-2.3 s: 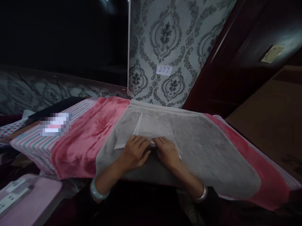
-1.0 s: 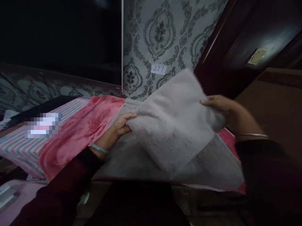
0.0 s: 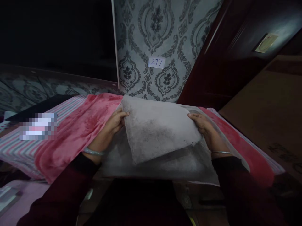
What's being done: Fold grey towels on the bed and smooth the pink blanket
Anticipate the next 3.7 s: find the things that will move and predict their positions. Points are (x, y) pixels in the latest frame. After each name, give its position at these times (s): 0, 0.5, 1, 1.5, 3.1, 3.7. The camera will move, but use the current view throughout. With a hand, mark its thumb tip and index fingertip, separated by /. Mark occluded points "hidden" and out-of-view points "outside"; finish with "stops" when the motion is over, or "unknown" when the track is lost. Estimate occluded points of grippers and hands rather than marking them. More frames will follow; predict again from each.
small folded grey towel: (159, 129) (151, 135) (151, 135) (153, 135) (156, 135) (156, 135)
left hand: (130, 115)/(129, 110) (124, 124)/(124, 120) (124, 125)/(123, 124) (129, 126)/(123, 127) (128, 130)/(128, 124) (128, 129)/(129, 125)
right hand: (185, 115)/(186, 118) (174, 127)/(174, 129) (174, 126)/(175, 126) stops

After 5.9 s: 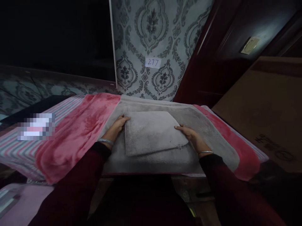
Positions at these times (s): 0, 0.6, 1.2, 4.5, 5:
small folded grey towel: (152, 131) (153, 121) (152, 129) (147, 123) (147, 122)
left hand: (130, 119)/(127, 115) (134, 128)/(132, 125) (131, 133)/(130, 131) (129, 130)/(127, 119) (129, 122)/(128, 122)
right hand: (174, 128)/(173, 126) (175, 99)/(173, 95) (174, 140)/(176, 135) (172, 143)/(168, 132) (171, 143)/(166, 134)

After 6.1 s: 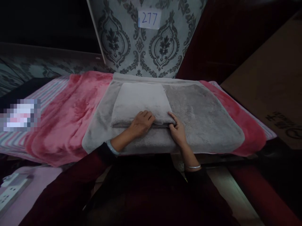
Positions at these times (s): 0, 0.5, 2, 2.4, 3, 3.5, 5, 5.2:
left hand: (151, 122)/(152, 121) (150, 123)/(152, 123) (133, 125)/(138, 124) (132, 126)/(135, 126) (132, 126)/(134, 125) (133, 127)/(135, 126) (124, 120)/(128, 113) (133, 133)/(139, 122)
right hand: (170, 125)/(167, 113) (167, 126)/(174, 115) (153, 122)/(150, 120) (160, 105)/(156, 105) (149, 91)/(149, 87) (149, 89)/(148, 86) (154, 127)/(151, 117) (149, 133)/(145, 122)

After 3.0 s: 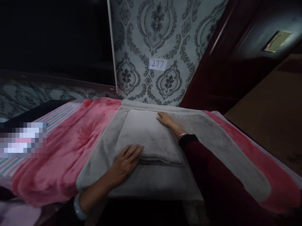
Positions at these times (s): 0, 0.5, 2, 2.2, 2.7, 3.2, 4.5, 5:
left hand: (138, 160)/(140, 158) (139, 161)/(141, 159) (130, 153)/(135, 144) (137, 167)/(145, 154) (119, 145)/(122, 140) (125, 142)/(121, 133) (142, 152)/(141, 136) (125, 146)/(124, 134)
right hand: (156, 118)/(156, 114) (156, 116)/(155, 112) (162, 163)/(158, 149) (156, 170)/(151, 154) (180, 155)/(177, 145) (175, 149)/(174, 138) (161, 148)/(163, 137) (172, 151)/(171, 141)

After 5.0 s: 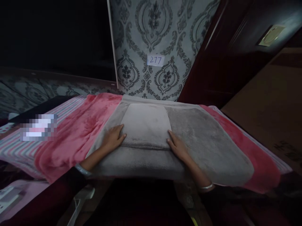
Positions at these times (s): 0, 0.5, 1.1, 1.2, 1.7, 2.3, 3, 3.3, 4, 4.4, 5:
small folded grey towel: (147, 125) (147, 125) (147, 129) (147, 131) (145, 133) stops
right hand: (167, 139)/(167, 130) (168, 138)/(168, 132) (168, 147)/(171, 139) (168, 153)/(171, 144) (156, 142)/(150, 134) (150, 116)/(148, 112) (129, 137)/(123, 131) (129, 122)/(125, 116) (144, 124)/(141, 116) (156, 123)/(154, 116) (160, 115)/(160, 111)

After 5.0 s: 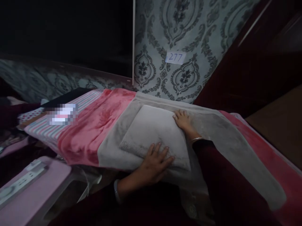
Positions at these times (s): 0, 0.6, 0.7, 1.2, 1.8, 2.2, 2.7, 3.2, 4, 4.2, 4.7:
left hand: (165, 172)/(172, 158) (138, 161)/(142, 151) (138, 161)/(142, 151) (138, 160)/(141, 152) (136, 148)/(139, 143) (130, 137)/(130, 128) (129, 136)/(130, 128) (153, 160)/(160, 148) (152, 158)/(159, 149) (151, 158)/(159, 149) (148, 150)/(158, 145)
right hand: (173, 116)/(173, 112) (133, 133)/(129, 126) (135, 127)/(132, 120) (141, 112)/(141, 107) (189, 145)/(190, 137) (182, 152)/(185, 141) (183, 160)/(183, 147) (166, 162)/(165, 146) (171, 162)/(162, 151) (170, 160)/(161, 150) (170, 155)/(162, 147)

